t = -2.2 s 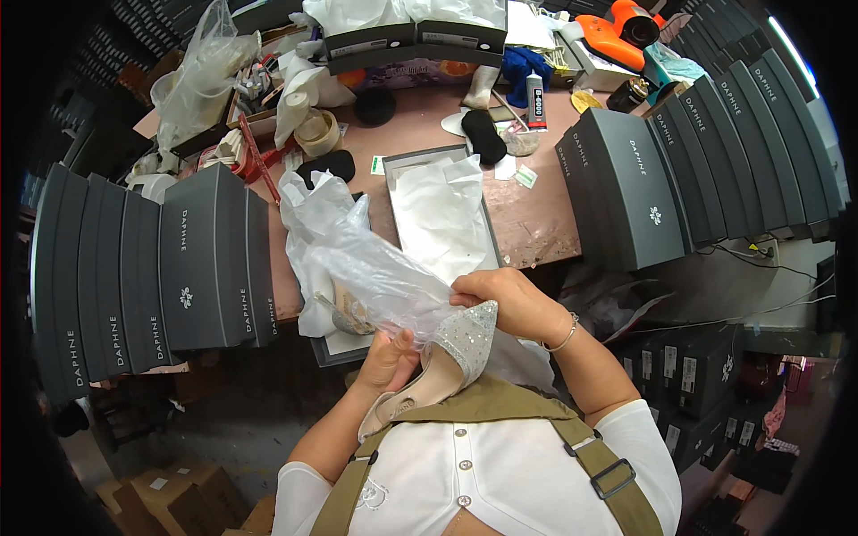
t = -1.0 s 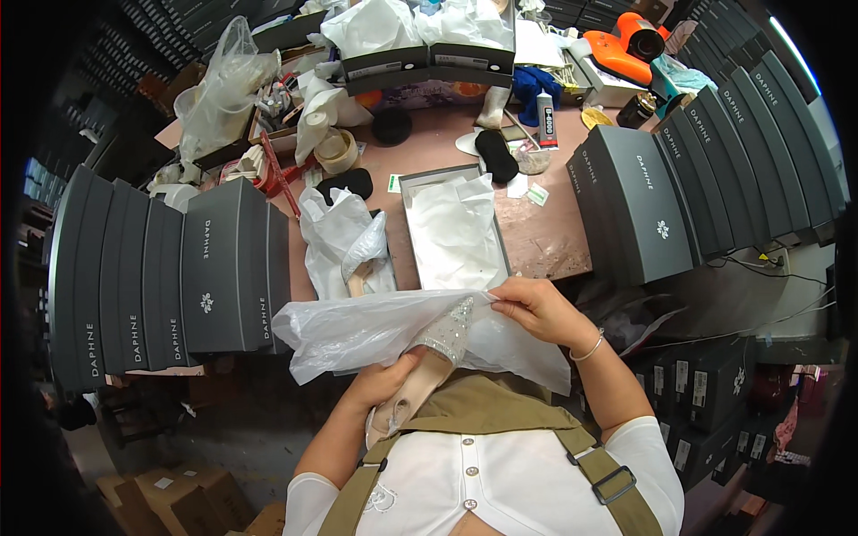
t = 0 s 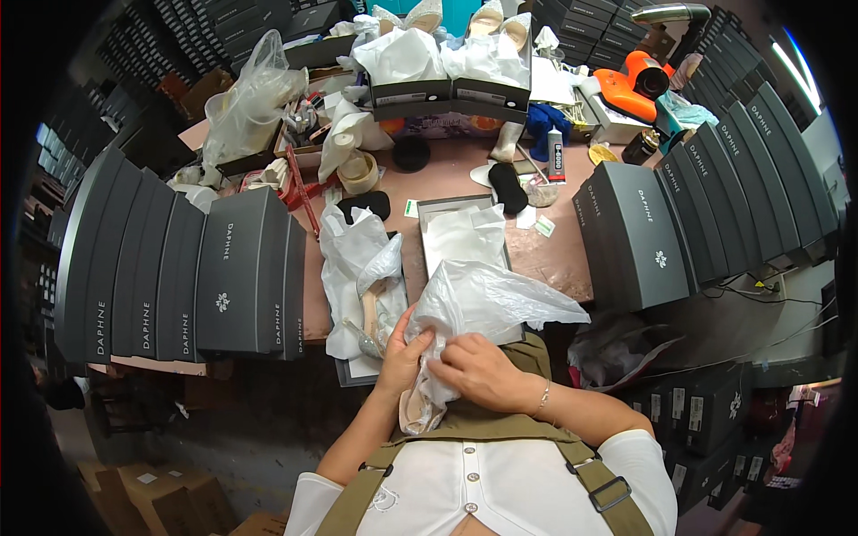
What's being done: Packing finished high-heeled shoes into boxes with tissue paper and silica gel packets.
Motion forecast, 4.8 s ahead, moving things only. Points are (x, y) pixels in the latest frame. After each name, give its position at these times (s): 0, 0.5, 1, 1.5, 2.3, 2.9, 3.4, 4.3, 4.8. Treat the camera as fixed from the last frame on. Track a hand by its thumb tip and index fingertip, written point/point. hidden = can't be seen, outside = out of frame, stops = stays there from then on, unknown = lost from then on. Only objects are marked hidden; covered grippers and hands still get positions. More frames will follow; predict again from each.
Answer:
glittery silver high-heeled shoe: (429, 375) (425, 360) (445, 376) (443, 365) (438, 365) (444, 358) (444, 353) (464, 299) (433, 326)
translucent plastic wrap: (483, 301) (439, 305) (425, 303) (429, 311) (415, 309) (426, 305) (429, 298) (460, 244) (424, 268)
left hand: (430, 333)/(422, 303) (420, 329)/(403, 292) (410, 324)/(407, 301) (423, 326)/(407, 288) (422, 333)/(397, 292) (428, 332)/(405, 289) (432, 326)/(415, 284) (366, 315)/(375, 306) (422, 293)/(409, 259)
right hand: (456, 375)/(437, 355) (471, 274)/(476, 274) (426, 356)/(422, 340) (441, 353)/(434, 326) (440, 329)/(431, 295) (456, 338)/(439, 299) (463, 339)/(444, 303) (478, 315)/(461, 301) (467, 340)/(440, 322)

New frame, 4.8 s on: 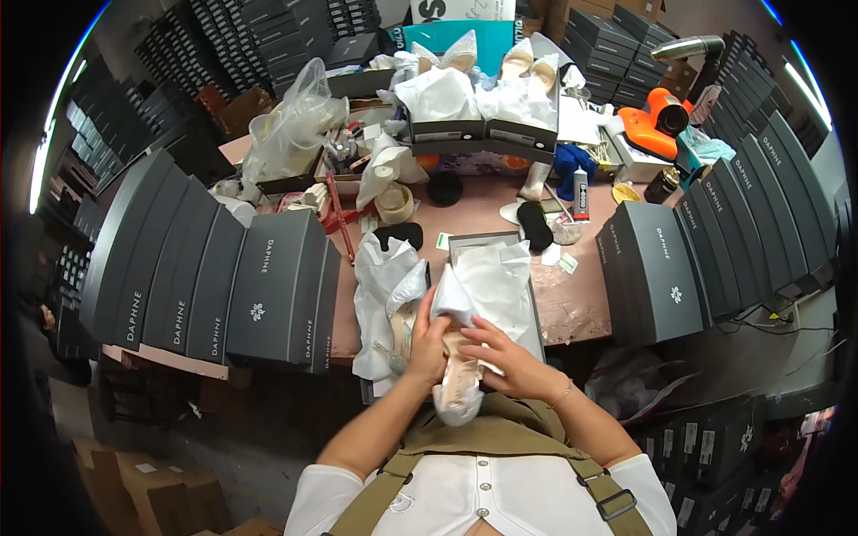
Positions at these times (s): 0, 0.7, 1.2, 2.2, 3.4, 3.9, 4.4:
glittery silver high-heeled shoe: (457, 351) (476, 394) (471, 393) (477, 387) (485, 385) (480, 381) (469, 360)
translucent plastic wrap: (453, 297) (463, 336) (458, 337) (464, 330) (476, 335) (473, 326) (455, 313)
left hand: (449, 320)/(439, 288) (462, 367)/(451, 332) (457, 369)/(447, 328) (467, 359)/(443, 321) (462, 351)/(459, 306) (467, 344)/(456, 296) (454, 330)/(439, 296)
right hand: (489, 366)/(465, 347) (482, 366)/(481, 356) (477, 373)/(476, 359) (482, 358)/(477, 325) (501, 363)/(505, 363) (489, 356)/(486, 326) (494, 389)/(476, 373)

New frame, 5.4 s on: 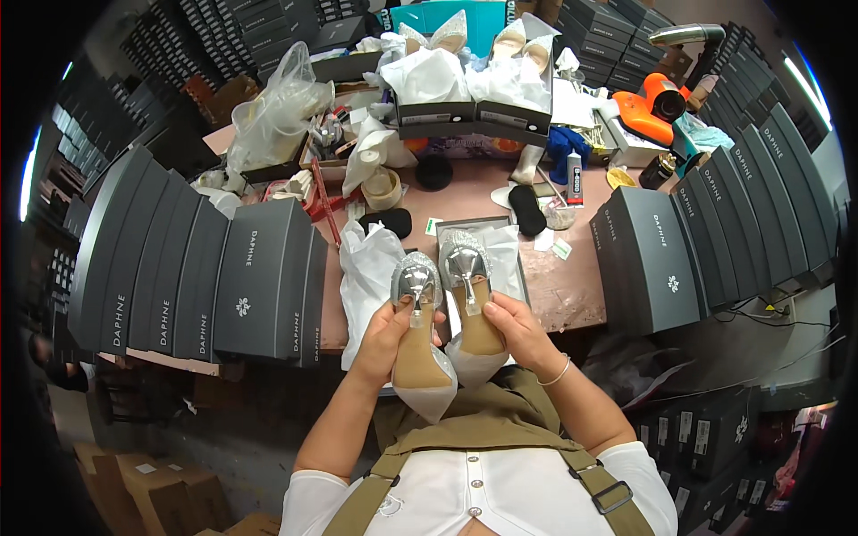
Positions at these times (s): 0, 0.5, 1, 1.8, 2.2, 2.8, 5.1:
glittery silver high-heeled shoe: (472, 308) (479, 305) (436, 305) (442, 313) (418, 341) (585, 341) (589, 308)
glittery silver high-heeled shoe: (420, 335) (429, 330) (418, 313) (404, 291) stops
translucent plastic wrap: (476, 364) (480, 360) (460, 344) (441, 373) (352, 333) (575, 305) hidden
white fabric shoe bag: (501, 261) (501, 261) (501, 261) (501, 261) (501, 261) (489, 304) (588, 288)
black oval sponge: (527, 210) (527, 210) (527, 210) (468, 268) (537, 222) stops
left hand: (410, 303)/(428, 299) (423, 308)/(436, 305) (415, 276)/(439, 274) (456, 326)/(455, 315) (433, 362)/(430, 352) (505, 238)/(504, 240) (528, 387)/(532, 346)
right hand: (483, 303)/(472, 315) (490, 312)/(486, 326) (482, 258)/(485, 261) (494, 288)/(481, 266) (500, 288)/(498, 245) (617, 403)/(571, 339) (571, 295)/(582, 270)

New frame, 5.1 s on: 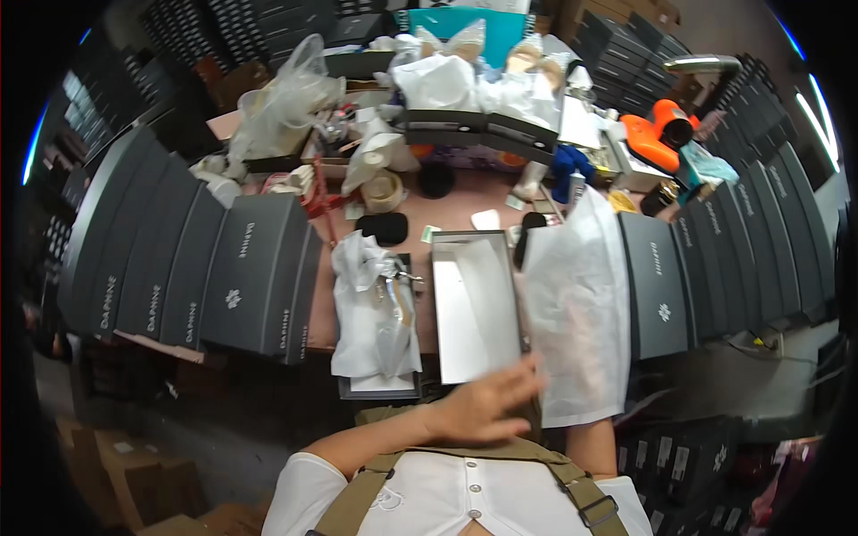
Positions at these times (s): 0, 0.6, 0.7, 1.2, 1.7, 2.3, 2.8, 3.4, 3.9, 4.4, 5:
glittery silver high-heeled shoe: (576, 328) (554, 286) stops
glittery silver high-heeled shoe: (394, 315) (402, 357) (424, 392) (480, 331) (438, 321) (450, 293) (463, 322) (426, 285) (583, 347) (604, 314) (478, 335)
white fabric shoe bag: (576, 308) (556, 282) stops
white fabric shoe bag: (365, 308) (365, 308) (365, 308) (373, 292) (366, 278) (440, 280) (453, 314) (418, 270) (588, 341) (609, 307) (479, 331)
white tissue sheet: (483, 295) (483, 295) (483, 295) (483, 295) (483, 295) hidden hidden hidden (465, 311) (494, 307) (443, 273)
left hand: (510, 403)/(516, 363) (391, 380)/(390, 368) (408, 410)/(412, 389) (359, 220)/(352, 218) (383, 311)/(388, 299) (476, 366)/(484, 360) (487, 441)/(497, 419) (435, 350)/(407, 317) (466, 291)/(483, 279) (473, 275)/(477, 274) (458, 310)/(464, 313)
right hand: (560, 314)/(572, 289) (477, 335)/(462, 295) (463, 384)/(433, 367) (585, 360)/(529, 341) (522, 311)/(462, 308) (502, 328)/(472, 309) (481, 304)/(460, 271) (524, 336)/(480, 295) (591, 367)/(592, 337) (597, 342)/(603, 304) (455, 367)/(471, 330)

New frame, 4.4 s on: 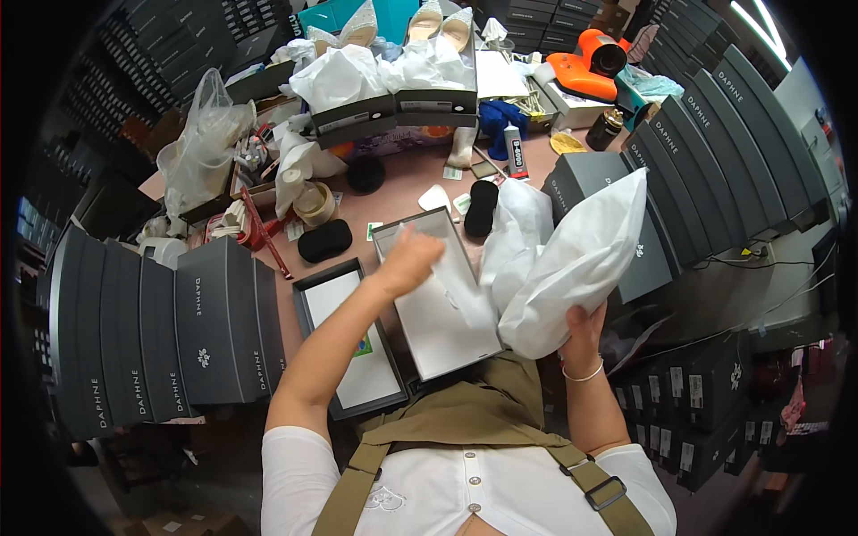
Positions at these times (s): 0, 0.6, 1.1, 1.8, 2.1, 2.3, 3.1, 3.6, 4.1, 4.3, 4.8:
glittery silver high-heeled shoe: (513, 244) (513, 244) (531, 255) (565, 260) (498, 289) (466, 301) (432, 297) hidden hidden hidden hidden
glittery silver high-heeled shoe: (570, 275) (445, 324) (452, 328) (452, 328) hidden hidden hidden hidden hidden hidden hidden
white fabric shoe bag: (513, 241) (513, 241) (534, 250) (565, 252) (497, 282) (471, 296) (432, 297) hidden hidden hidden hidden
white fabric shoe bag: (574, 265) (446, 320) (452, 328) (452, 328) hidden hidden hidden hidden hidden hidden hidden
gray shoebox base: (438, 295) (438, 295) (438, 295) (438, 295) (438, 295) (438, 295) (433, 300) (438, 330) (419, 304) (420, 301) (785, 294)
gray DAPHNE shoebox lid: (349, 338) (349, 338) (349, 338) (349, 338) (349, 338) (349, 338) (350, 338) (423, 301) (416, 293) (415, 285) (790, 267)
white tissue sheet: (459, 288) (397, 267) (429, 273) (420, 262) (420, 262) (420, 262) hidden hidden hidden hidden hidden
left hand: (429, 260)/(432, 259) (423, 300)/(431, 301) (434, 301)/(430, 296) (431, 260)/(456, 268) (469, 295)/(511, 300) (431, 325)/(417, 273) (379, 321)/(370, 310) (366, 381)/(380, 359) (383, 309)/(393, 311) (376, 318)/(399, 301) (759, 361)/(806, 244)
right hand: (569, 308)/(568, 263) (431, 362)/(437, 321) (497, 296)/(493, 276) (564, 184)/(562, 178) (479, 362)/(451, 352) (547, 361)/(516, 332) (459, 287)/(472, 247) (471, 326)/(471, 279) (448, 289)/(454, 291) (451, 316)/(459, 266) (713, 362)/(733, 356)

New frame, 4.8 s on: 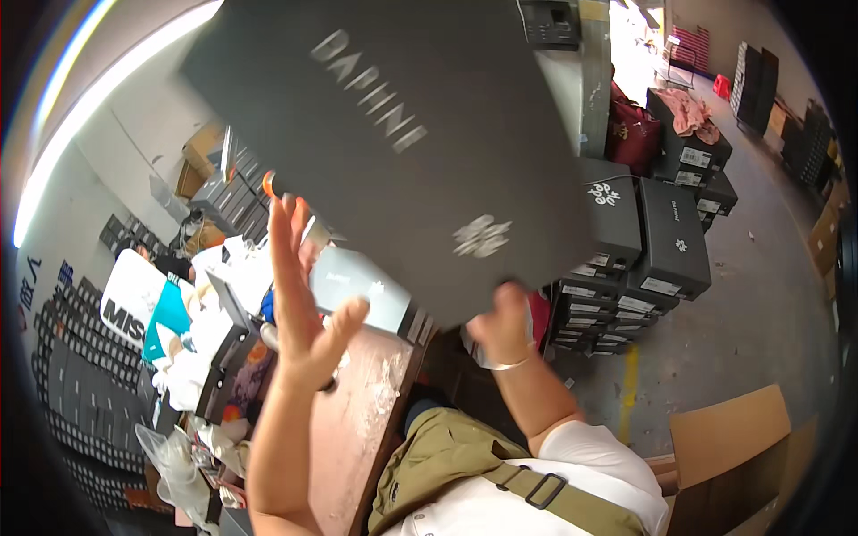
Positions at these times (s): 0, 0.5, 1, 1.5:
gray shoebox base: (409, 174) (488, 99) (455, 157) hidden
gray DAPHNE shoebox lid: (402, 147) (503, 74) (455, 146) hidden
left hand: (367, 298)/(274, 204) (356, 83)/(346, 61) (381, 228)/(361, 173) (334, 461)/(322, 458)
right hand: (469, 284)/(483, 251) (502, 151)/(576, 121) (463, 155)/(465, 170) (339, 294)/(331, 284)

